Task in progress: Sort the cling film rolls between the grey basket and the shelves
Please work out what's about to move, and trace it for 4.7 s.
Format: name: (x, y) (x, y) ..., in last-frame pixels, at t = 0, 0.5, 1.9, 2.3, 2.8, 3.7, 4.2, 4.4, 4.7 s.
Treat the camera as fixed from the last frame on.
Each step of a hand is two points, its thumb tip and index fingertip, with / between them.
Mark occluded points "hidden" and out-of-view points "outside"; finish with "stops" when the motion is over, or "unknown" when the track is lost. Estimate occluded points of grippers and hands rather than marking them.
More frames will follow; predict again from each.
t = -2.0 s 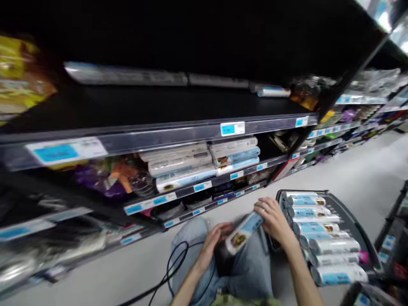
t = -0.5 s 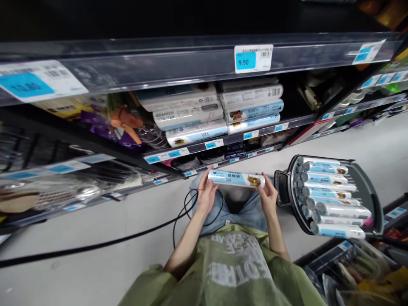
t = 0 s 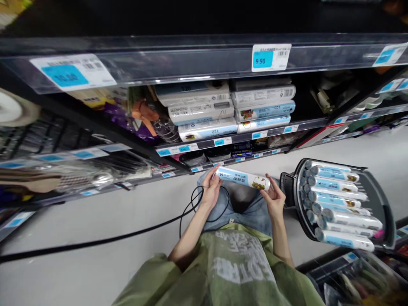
blue and white cling film roll: (243, 178) (243, 179) (242, 193) (251, 190) (238, 187) (246, 189) (255, 195) (261, 193) (258, 189)
left hand: (218, 175)/(217, 168) (220, 177)/(218, 169) (222, 178)/(221, 183) (236, 199)/(237, 195) (251, 201)/(247, 190) (234, 182)/(227, 170) (242, 198)/(244, 186) (238, 196)/(239, 184) (242, 196)/(240, 187)
right hand: (261, 190)/(267, 176) (261, 191)/(268, 177) (252, 197)/(256, 185) (265, 186)/(272, 177) (254, 200)/(255, 189) (261, 204)/(265, 192) (246, 199)/(250, 196) (255, 194)/(256, 192) (253, 195)/(253, 200)

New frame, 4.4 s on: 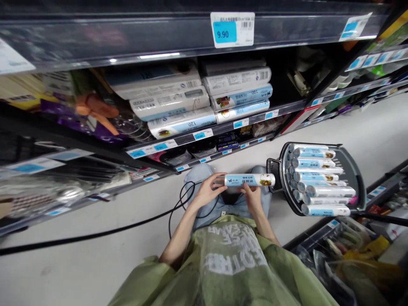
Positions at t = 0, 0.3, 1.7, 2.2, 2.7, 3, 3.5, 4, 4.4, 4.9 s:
blue and white cling film roll: (249, 180) (245, 177) outside outside outside outside outside outside hidden hidden
blue and white cling film roll: (331, 191) (331, 191) (331, 191) (331, 191) (331, 191) (331, 191) (327, 195) (320, 193) (250, 183) (242, 193)
right hand: (243, 182)/(245, 180) (242, 183)/(243, 188) outside outside outside/(405, 47) (363, 168)/(362, 163) (336, 204)/(328, 188) (298, 187)/(309, 177) (248, 186)/(255, 174) (246, 180)/(241, 177)

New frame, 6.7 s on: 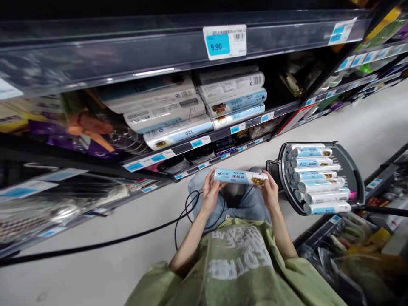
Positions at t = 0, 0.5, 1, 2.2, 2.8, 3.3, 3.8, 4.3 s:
blue and white cling film roll: (241, 177) (244, 178) (245, 179) (240, 182) (238, 186) (224, 188) (236, 186) (246, 190)
left hand: (218, 180)/(214, 169) (220, 182)/(216, 171) (222, 182)/(218, 171) (224, 188)/(216, 175) (239, 201)/(235, 190) (236, 199)/(234, 183) (223, 196)/(217, 184) (231, 204)/(232, 193)
right hand: (264, 178)/(261, 171) (267, 178)/(263, 171) (267, 179)/(264, 172) (263, 179)/(261, 172) (239, 193)/(247, 172) (241, 201)/(243, 189) (249, 190)/(260, 175) (256, 184)/(265, 168)

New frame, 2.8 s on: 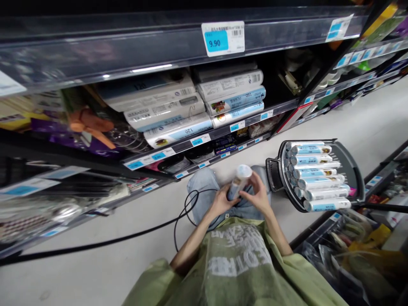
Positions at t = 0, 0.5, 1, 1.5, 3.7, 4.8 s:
blue and white cling film roll: (238, 183) (226, 184) (237, 183) (247, 186) (324, 7) outside
left hand: (240, 199)/(236, 188) (236, 197)/(235, 181) (224, 194)/(218, 181) (232, 201)/(232, 190) unknown
right hand: (239, 190)/(247, 169) (241, 198)/(243, 186) (250, 188)/(260, 172) (257, 181)/(265, 166) outside outside

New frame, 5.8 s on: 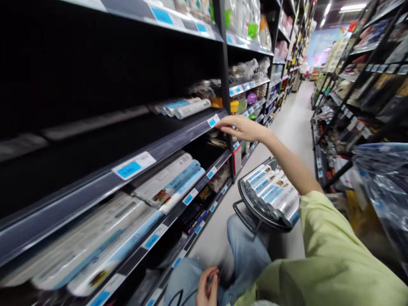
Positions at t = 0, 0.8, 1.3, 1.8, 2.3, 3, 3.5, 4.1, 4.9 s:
blue and white cling film roll: (294, 216) (294, 216) (296, 208) (298, 211) (303, 226) (218, 241) (209, 251) (207, 261) (212, 263)
left hand: (215, 275)/(216, 271) (224, 269)/(225, 266) (221, 273)/(222, 269) (220, 273)/(221, 269) (220, 271)/(221, 268) (193, 270)/(207, 255) (189, 280)/(188, 266) (196, 277)/(181, 271) (186, 277)/(196, 270)
right hand: (221, 128)/(215, 122) (297, 203)/(284, 196) (297, 203)/(304, 192) (299, 199)/(307, 199) (301, 205)/(305, 207) (233, 220)/(235, 213) (230, 230)/(231, 222) (227, 228)/(228, 230) (227, 233)/(225, 236)

